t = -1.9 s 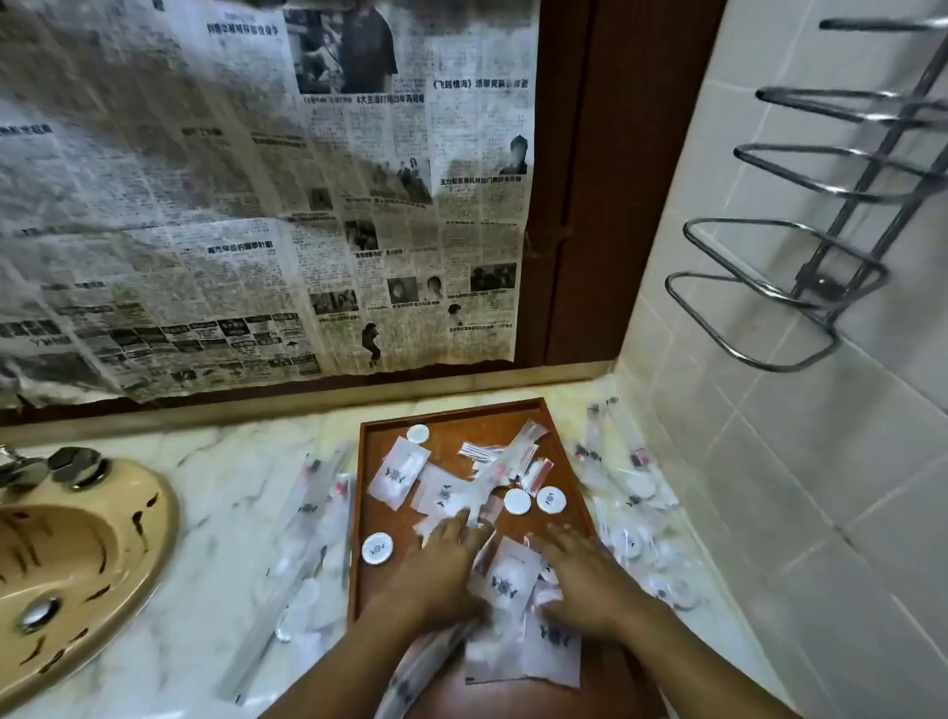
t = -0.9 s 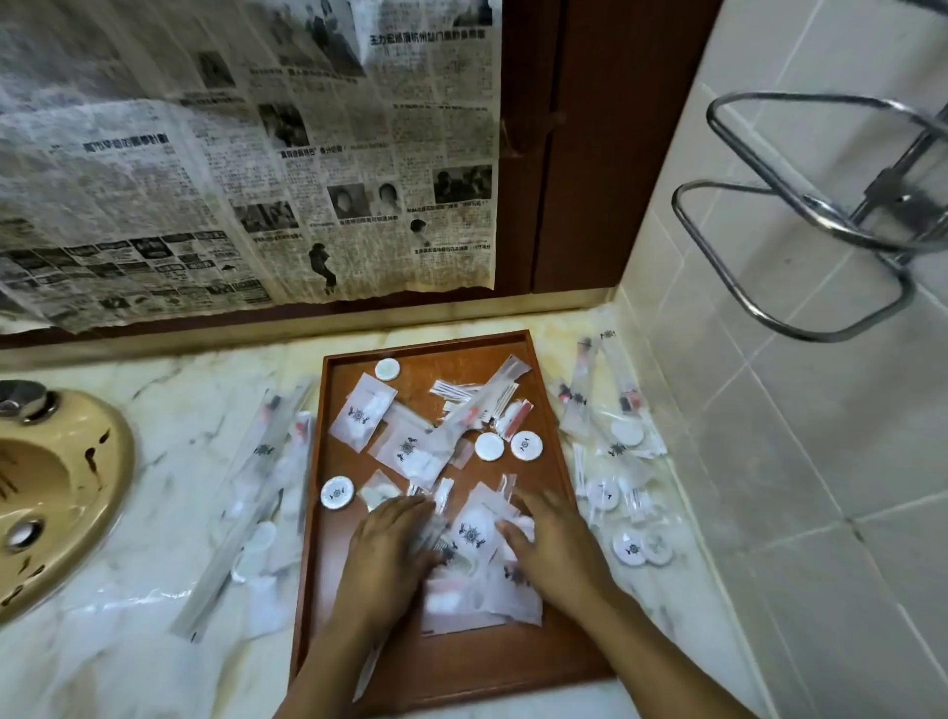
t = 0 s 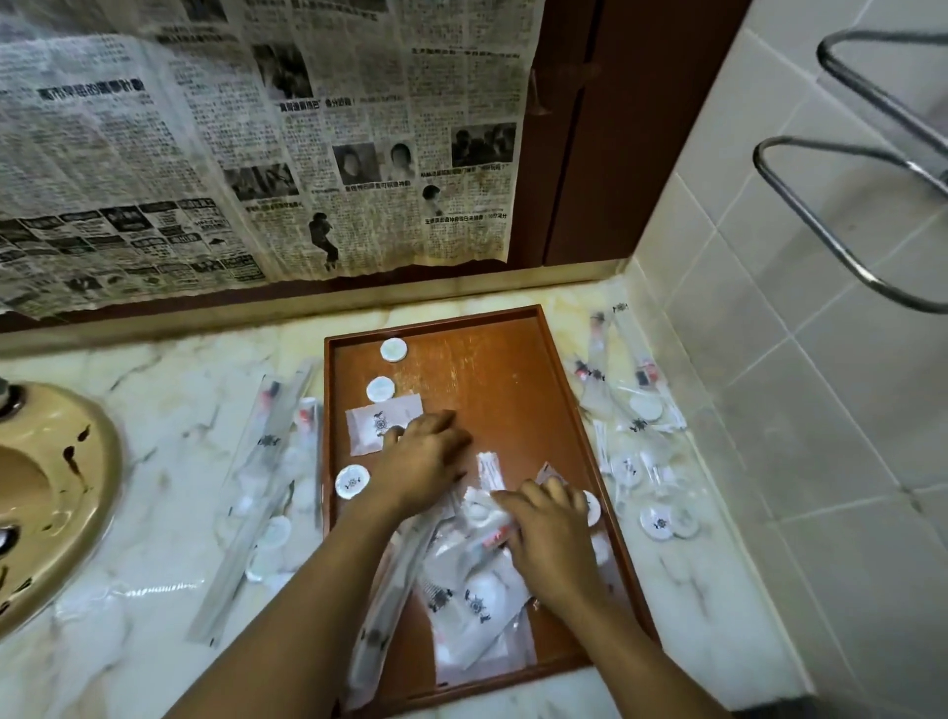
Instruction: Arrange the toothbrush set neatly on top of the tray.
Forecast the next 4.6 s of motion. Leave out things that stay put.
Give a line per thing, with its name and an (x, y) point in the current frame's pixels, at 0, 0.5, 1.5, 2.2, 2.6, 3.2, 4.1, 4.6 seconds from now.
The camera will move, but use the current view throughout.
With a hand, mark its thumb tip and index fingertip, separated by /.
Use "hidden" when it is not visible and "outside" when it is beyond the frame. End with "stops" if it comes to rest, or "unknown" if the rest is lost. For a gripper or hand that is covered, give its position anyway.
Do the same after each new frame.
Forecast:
wrapped toothbrush set: (501, 531) (610, 455) (692, 501) (700, 516) stops
wrapped toothbrush set: (598, 344) (598, 344) (598, 344) (593, 373) (604, 458) (567, 452) (495, 411) (470, 409)
flat white sachet with logo: (384, 424) (377, 438) (377, 438) (388, 443) (395, 468) (416, 479) (454, 500) (454, 500)
white sachet with logo: (452, 501) hidden hidden hidden hidden hidden (428, 549) (428, 549)
small round white cap: (393, 350) (393, 350) (393, 350) (395, 347) (415, 369) (505, 483) stops
small round white cap: (381, 388) (381, 388) (381, 388) (381, 391) (381, 393) (477, 482) stops
round white cap with logo: (492, 479) (482, 509) hidden (455, 521) (455, 521) (393, 489) hidden hidden
clear packet of cotton swabs: (489, 471) (521, 467) (517, 506) stops
left hand: (462, 463)/(472, 429) (489, 531)/(489, 487) (511, 511)/(514, 485) (408, 380)/(398, 351) (426, 394)/(423, 367) (468, 467)/(501, 460) (459, 418)/(465, 419) (445, 455)/(441, 420)
right hand: (508, 536)/(492, 496) (577, 468)/(591, 492) (682, 502)/(693, 491) (625, 410)/(619, 404) (619, 505)/(625, 488) (555, 496)/(558, 467) (547, 450)/(532, 417) (519, 428)/(512, 384)

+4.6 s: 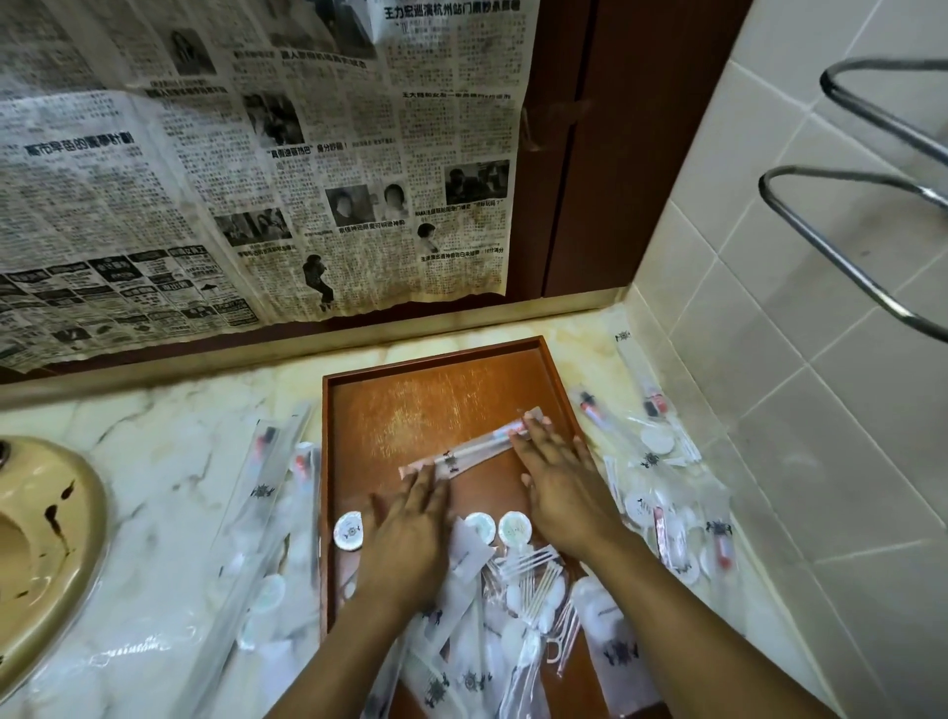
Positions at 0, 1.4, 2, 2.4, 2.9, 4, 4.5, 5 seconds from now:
wrapped toothbrush set: (474, 449) (476, 451) (475, 435) (469, 387) (469, 384) (481, 369) stops
wrapped toothbrush set: (607, 424) (607, 424) (607, 424) (607, 424) (607, 424) (624, 425) (574, 423) (533, 464)
left hand: (450, 502)/(444, 462) (450, 489)/(442, 443) (466, 478)/(437, 436) (456, 435)/(430, 391) (453, 436)/(430, 391) (469, 417)/(444, 373) (487, 388)/(493, 394) (520, 406)/(502, 379)
right hand: (526, 468)/(517, 422) (523, 485)/(521, 445) (497, 468)/(514, 423) (489, 419)/(507, 378) (498, 423)/(511, 382) (646, 468)/(652, 459) (612, 450)/(613, 444) (540, 493)/(534, 483)

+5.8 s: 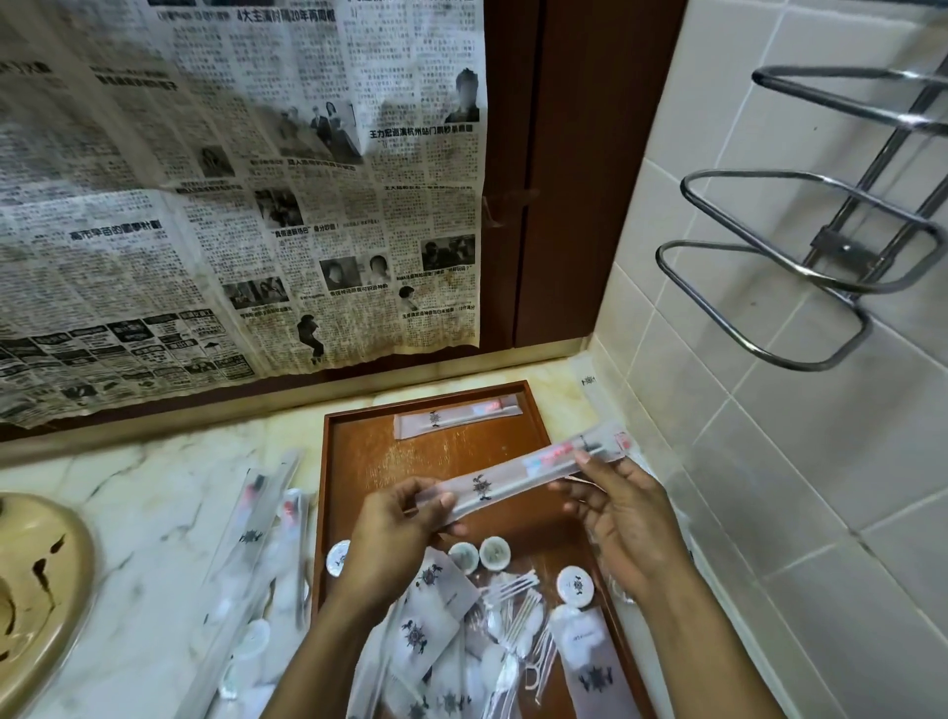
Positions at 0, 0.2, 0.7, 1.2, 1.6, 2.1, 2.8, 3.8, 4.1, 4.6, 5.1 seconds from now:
wrapped toothbrush set: (518, 474) (500, 482) (473, 483) (460, 430) (460, 423) (453, 424) (456, 422) (468, 422) stops
wrapped toothbrush set: (595, 393) (595, 393) (595, 393) (595, 393) (595, 393) (595, 393) (595, 393) (546, 395) (497, 452) (482, 471) (474, 495)
left hand: (450, 497)/(453, 495) (429, 492)/(436, 488) (408, 484)/(410, 487) (403, 437)/(403, 437) (401, 431)/(396, 428) (400, 427)/(395, 423) (405, 425)/(399, 435) (413, 427)/(411, 415) (451, 425)/(455, 422) (431, 406)/(439, 404) (399, 462)/(406, 460)
right hand: (576, 456)/(571, 447) (577, 463)/(570, 460) (542, 470)/(541, 474) (524, 416)/(523, 412) (523, 408)/(524, 405) (504, 417)/(502, 396) (508, 414)/(502, 397) (581, 441)/(571, 421) (534, 493)/(525, 464) (516, 509)/(512, 519) (546, 513)/(541, 505)

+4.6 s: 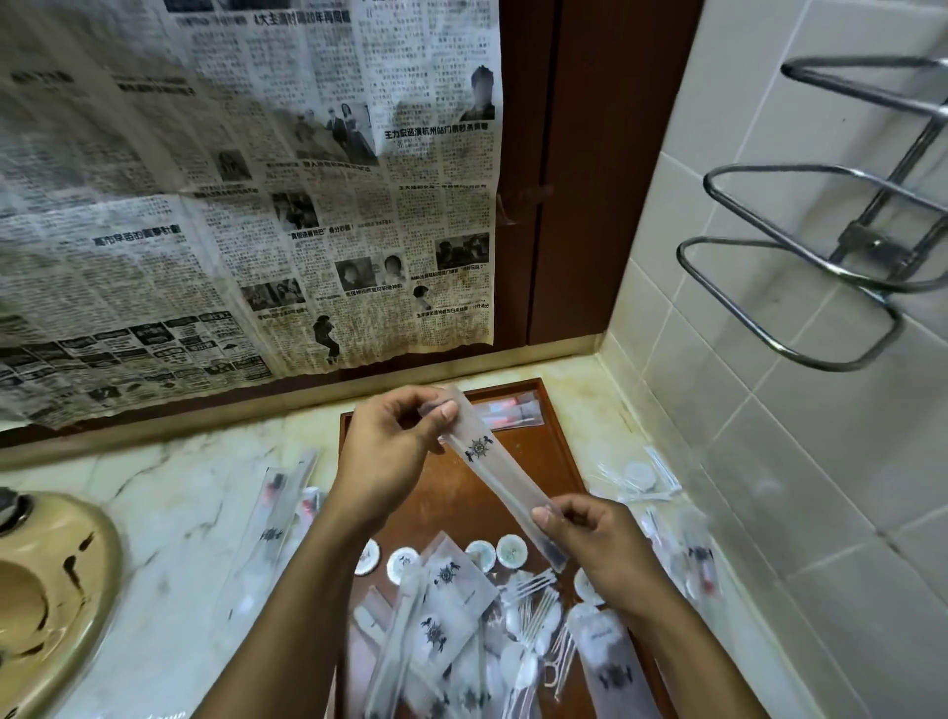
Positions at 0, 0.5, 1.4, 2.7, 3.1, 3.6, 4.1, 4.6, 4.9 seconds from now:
wrapped toothbrush set: (501, 471) (493, 495) (489, 443) (482, 433) stops
long frosted comb packet: (394, 645) (394, 645) (394, 645) (394, 645) (394, 645) (376, 710) (409, 661) (460, 620) (470, 642)
left hand: (449, 407)/(457, 405) (417, 461)/(424, 460) (426, 446)/(425, 442) (416, 444)/(412, 437) (458, 551)/(442, 519) (428, 597)/(405, 573) (412, 573)/(407, 555) (376, 563)/(371, 562) (329, 560)/(296, 561)
right hand: (535, 509)/(531, 519) (564, 513)/(559, 504) (549, 422)/(546, 421) (543, 412)/(544, 405) (565, 515)/(557, 507) (549, 607)/(538, 592) (467, 638)/(467, 603) (491, 659)/(500, 675) (505, 671)/(515, 644)

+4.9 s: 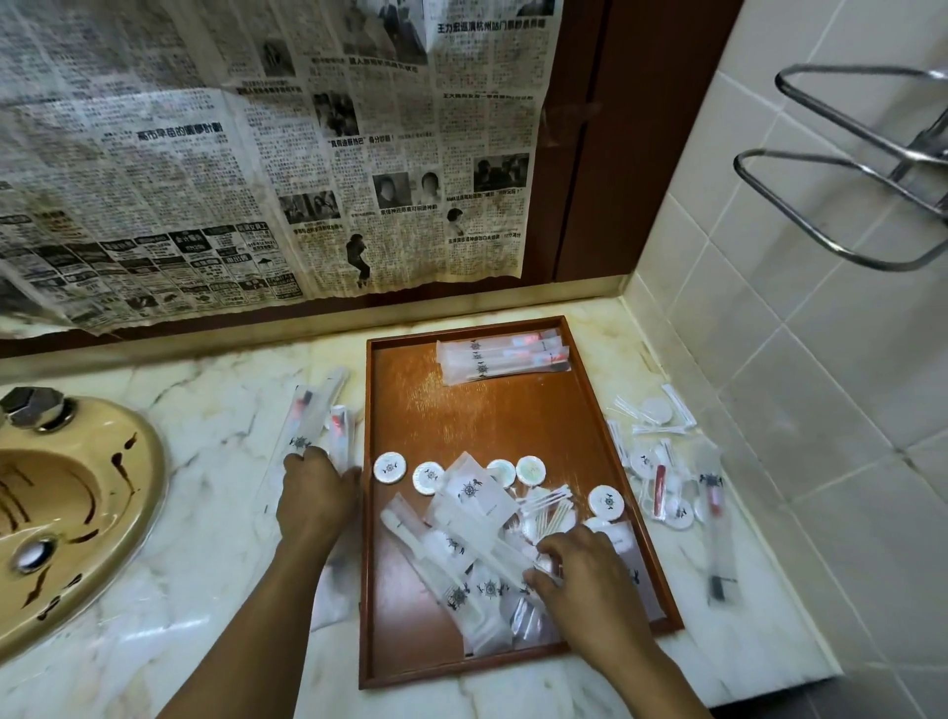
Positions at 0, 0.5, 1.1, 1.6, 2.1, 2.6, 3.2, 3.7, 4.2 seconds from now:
wrapped toothbrush set: (338, 442) (431, 423) (517, 428) (533, 415) (498, 419) (526, 428) (514, 390) (510, 376) (508, 372)
left hand: (359, 468)/(328, 468) (417, 448)/(410, 445) (469, 439)/(464, 424) (467, 406)/(463, 391) (482, 383)/(491, 390) (472, 399)/(477, 404) (453, 395)/(453, 398) (448, 379)/(446, 385) (446, 381)/(443, 385)
right hand: (525, 564)/(534, 544) (529, 487)/(529, 468) (601, 405)/(596, 406) (623, 408)/(617, 403) (549, 504)/(540, 483) (597, 453)/(600, 435) (586, 375)/(576, 379) (577, 355)/(575, 358) (572, 354)/(573, 352)

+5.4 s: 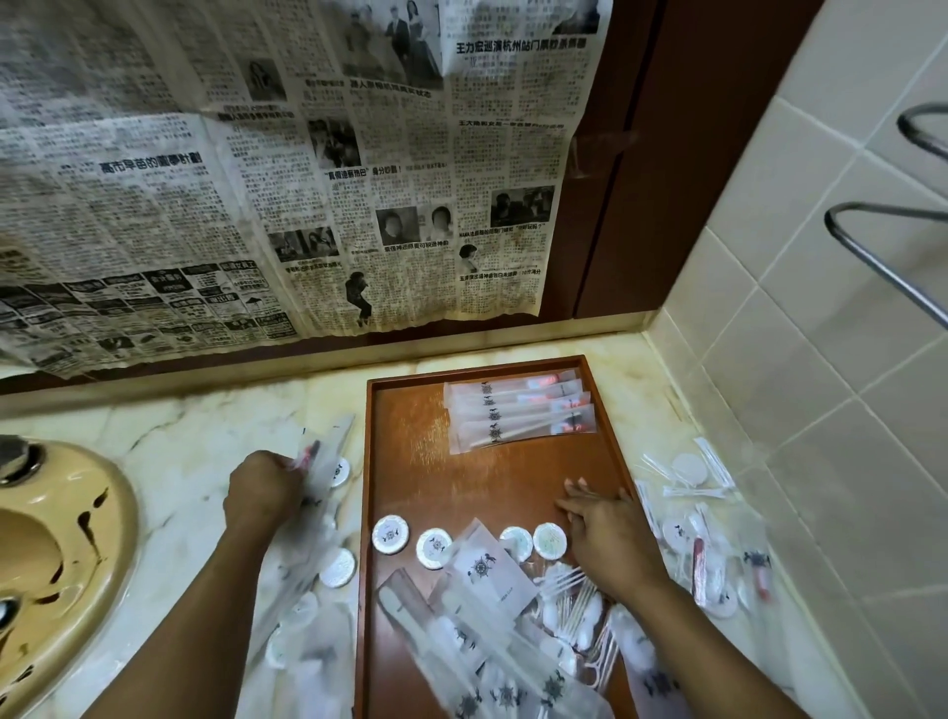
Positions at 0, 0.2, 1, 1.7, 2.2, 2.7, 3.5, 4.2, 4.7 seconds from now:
wrapped toothbrush set: (301, 467) (298, 460) (436, 485) (543, 486) (554, 486) (557, 483) (532, 458) (527, 442) (528, 440)
left hand: (310, 448)/(300, 489) (310, 439)/(295, 463) (468, 496)/(480, 490) (400, 460)/(435, 437) (481, 477)/(469, 480) (485, 475)/(476, 465) (466, 460)/(461, 467) (457, 449)/(455, 463) (459, 455)/(452, 459)
right hand: (573, 511)/(553, 490) (573, 511)/(553, 493) (546, 462)/(510, 497) (637, 498)/(619, 490) (643, 489)/(626, 489) (654, 478)/(644, 478) (611, 441)/(609, 447) (611, 421)/(600, 426) (606, 418)/(608, 411)

